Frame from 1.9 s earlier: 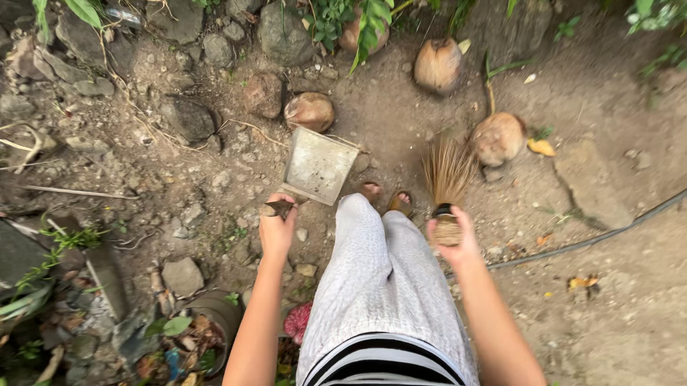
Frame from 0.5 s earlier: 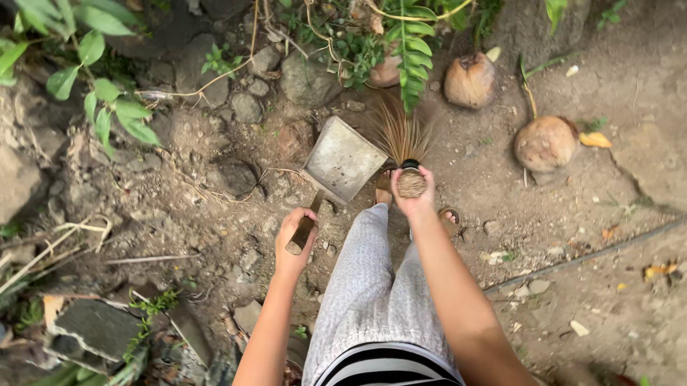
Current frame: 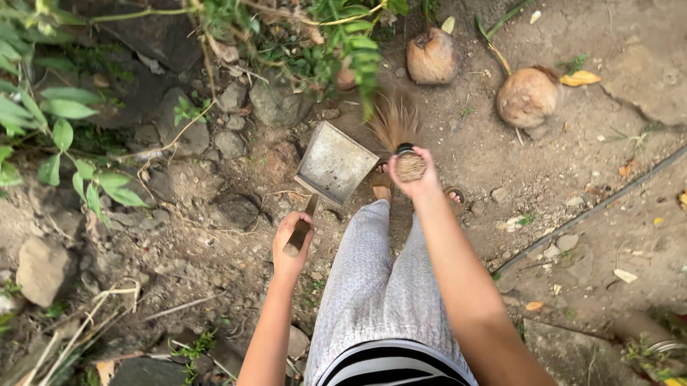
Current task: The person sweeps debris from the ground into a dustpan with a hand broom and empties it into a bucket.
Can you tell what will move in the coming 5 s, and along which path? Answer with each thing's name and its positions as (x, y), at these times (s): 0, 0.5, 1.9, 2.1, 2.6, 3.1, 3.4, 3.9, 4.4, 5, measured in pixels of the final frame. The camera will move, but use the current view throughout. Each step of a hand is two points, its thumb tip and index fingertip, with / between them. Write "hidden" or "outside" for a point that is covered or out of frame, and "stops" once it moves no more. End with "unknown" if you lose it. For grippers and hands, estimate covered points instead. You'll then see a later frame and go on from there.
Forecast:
metal dustpan with wooden handle: (335, 165) (349, 155) (549, 184) (581, 189) (623, 190) (659, 182) (684, 156) (648, 109) (559, 61) (524, 69)
stick hand broom: (399, 134) (401, 122) (573, 225) (579, 209) (638, 223) (642, 209) outside outside (565, 27) (596, 36)
left hand: (312, 231)/(308, 221) (322, 219)/(320, 212) (496, 221)/(499, 213) (525, 228)/(530, 219) (570, 227)/(574, 219) (602, 210)/(608, 201) (611, 196)/(620, 187) (587, 149)/(590, 141) (525, 145)/(532, 129) (508, 141)/(506, 130)
right hand: (410, 148)/(398, 151) (406, 144)/(394, 146) (563, 267)/(543, 261) (582, 241)/(557, 235) (653, 263)/(628, 256) (638, 250)/(618, 245) (637, 234)/(618, 233) (664, 178)/(647, 176) (580, 68)/(559, 81) (587, 78)/(575, 86)

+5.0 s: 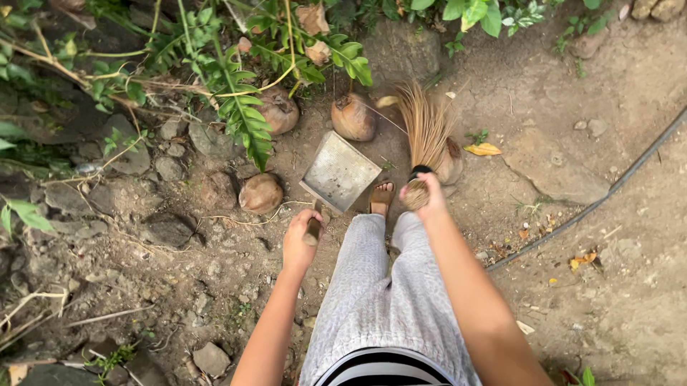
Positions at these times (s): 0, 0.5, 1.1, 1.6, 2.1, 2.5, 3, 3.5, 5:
metal dustpan with wooden handle: (339, 174) (382, 171) (488, 148) (548, 158) (551, 152) (573, 140) (663, 100) outside outside
stick hand broom: (425, 145) (448, 146) (545, 184) (590, 192) (550, 157) (621, 155) (681, 167) outside outside
large yellow leaf: (483, 149) (483, 149) (554, 151) (649, 153) (682, 151) (682, 151) outside (656, 172) (656, 172)
left hand: (322, 230)/(319, 221) (353, 223)/(353, 216) (449, 200)/(449, 193) (499, 199)/(501, 191) (510, 196)/(510, 189) (532, 187)/(532, 178) (602, 136)/(610, 127) outside outside
right hand: (417, 177)/(412, 180) (443, 179)/(432, 182) (554, 224)/(535, 225) (565, 243)/(548, 241) (528, 200)/(514, 200) (565, 182)/(549, 185) (676, 193)/(653, 190) (686, 136)/(663, 135) outside

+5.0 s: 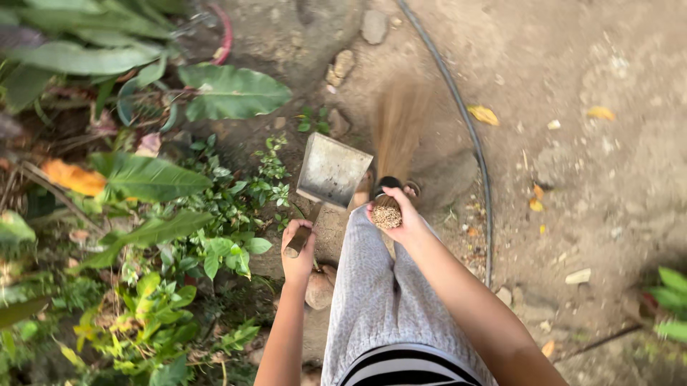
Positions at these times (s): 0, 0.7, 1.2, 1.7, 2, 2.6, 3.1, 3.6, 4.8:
metal dustpan with wooden handle: (333, 172) (273, 177) (283, 150) (292, 151) (297, 140) (285, 154) (286, 167) (310, 138) (397, 142)
stick hand broom: (395, 150) (302, 131) (314, 115) (345, 122) (353, 122) (319, 118) (328, 123) (432, 121) (513, 185)
left hand: (313, 233)/(309, 227) (272, 230)/(266, 224) (276, 205)/(274, 202) (278, 201)/(276, 195) (279, 197)/(276, 192) (272, 212)/(269, 207) (273, 218)/(269, 212) (291, 192)/(288, 187) (360, 164)/(360, 156)
right hand: (388, 188)/(383, 193) (323, 158)/(314, 165) (345, 131)/(332, 137) (356, 151)/(351, 158) (380, 163)/(395, 160) (343, 141)/(332, 147) (339, 145)/(328, 152) (440, 149)/(432, 153) (492, 227)/(482, 223)

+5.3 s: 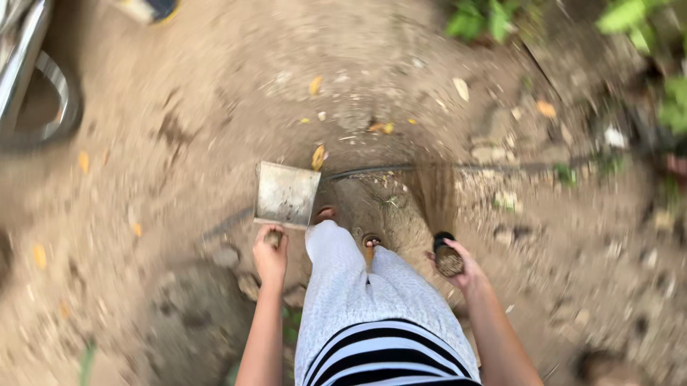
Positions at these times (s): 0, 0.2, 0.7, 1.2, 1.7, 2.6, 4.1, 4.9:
metal dustpan with wooden handle: (287, 196) (325, 149) (355, 152) (331, 157) (356, 142) (414, 142) (430, 131) (415, 132)
stick hand broom: (438, 209) (480, 258) (436, 224) (400, 190) (379, 184) (436, 161) (478, 178) (451, 142)
left hand: (285, 235)/(279, 232) (285, 201)/(281, 197) (283, 167)/(281, 162) (283, 163)/(284, 159) (301, 154)/(301, 149) (371, 160)/(372, 155) (392, 162)/(393, 155) (385, 167)/(385, 160)
right hand: (446, 240)/(435, 246) (477, 274)/(469, 275) (400, 211)/(394, 212) (384, 241)/(373, 243) (359, 211)/(353, 214) (427, 197)/(416, 200) (488, 225)/(478, 229) (457, 185)/(449, 191)

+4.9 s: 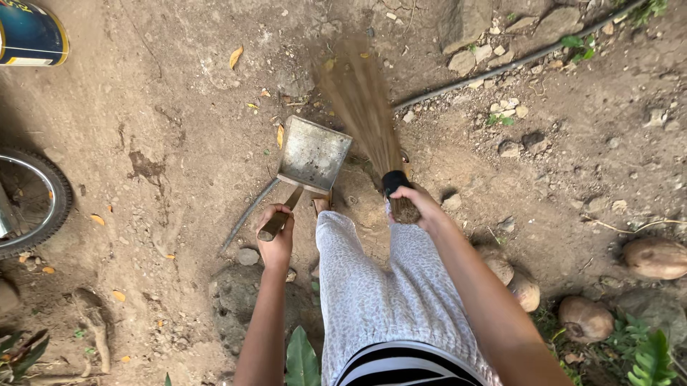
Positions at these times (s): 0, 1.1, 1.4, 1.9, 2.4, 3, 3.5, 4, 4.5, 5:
metal dustpan with wooden handle: (313, 157) (400, 48) outside outside outside outside outside (315, 83) (256, 133) (237, 171)
stick hand broom: (372, 134) (607, 142) (606, 82) outside outside outside outside outside (403, 10) (251, 87)
left hand: (292, 217)/(286, 212) (351, 65)/(346, 53) (387, 37)/(386, 26) (424, 28)/(422, 17) (438, 41)/(434, 31) (450, 39)/(448, 31) (401, 87)/(395, 83) (332, 153)/(323, 156) (295, 193)/(288, 195) (282, 222)/(275, 225)
right hand: (388, 194)/(389, 190) (598, 194)/(571, 179) (605, 138)/(572, 134) outside outside outside outside/(584, 11) (422, 12)/(421, 26) (440, 31)/(442, 40) (282, 75)/(286, 94)

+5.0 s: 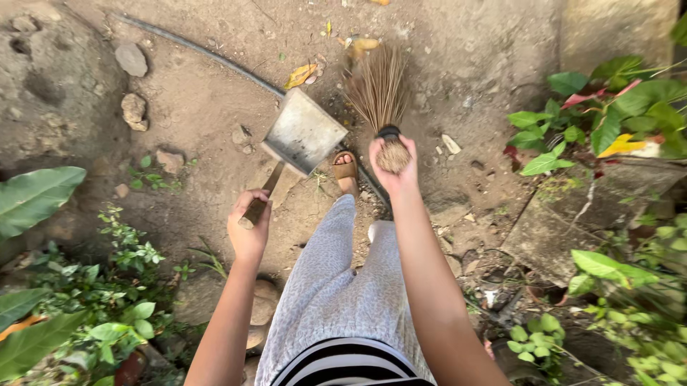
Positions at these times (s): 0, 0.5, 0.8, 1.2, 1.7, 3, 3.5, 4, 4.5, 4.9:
metal dustpan with wooden handle: (303, 133) (265, 134) (254, 138) (233, 147) (224, 137) outside outside outside outside outside
stick hand broom: (383, 105) (370, 156) (339, 89) (357, 153) (338, 121) outside outside outside outside outside
left hand: (269, 204)/(264, 200) (245, 205)/(240, 202) (236, 213)/(230, 210) (225, 217)/(216, 213) (223, 214)/(215, 214) (50, 28)/(29, 32) outside outside outside outside
right hand: (404, 141)/(385, 142) (381, 163)/(369, 165) (374, 119)/(354, 123) (394, 174)/(396, 177) (377, 154)/(377, 160) outside outside outside outside outside

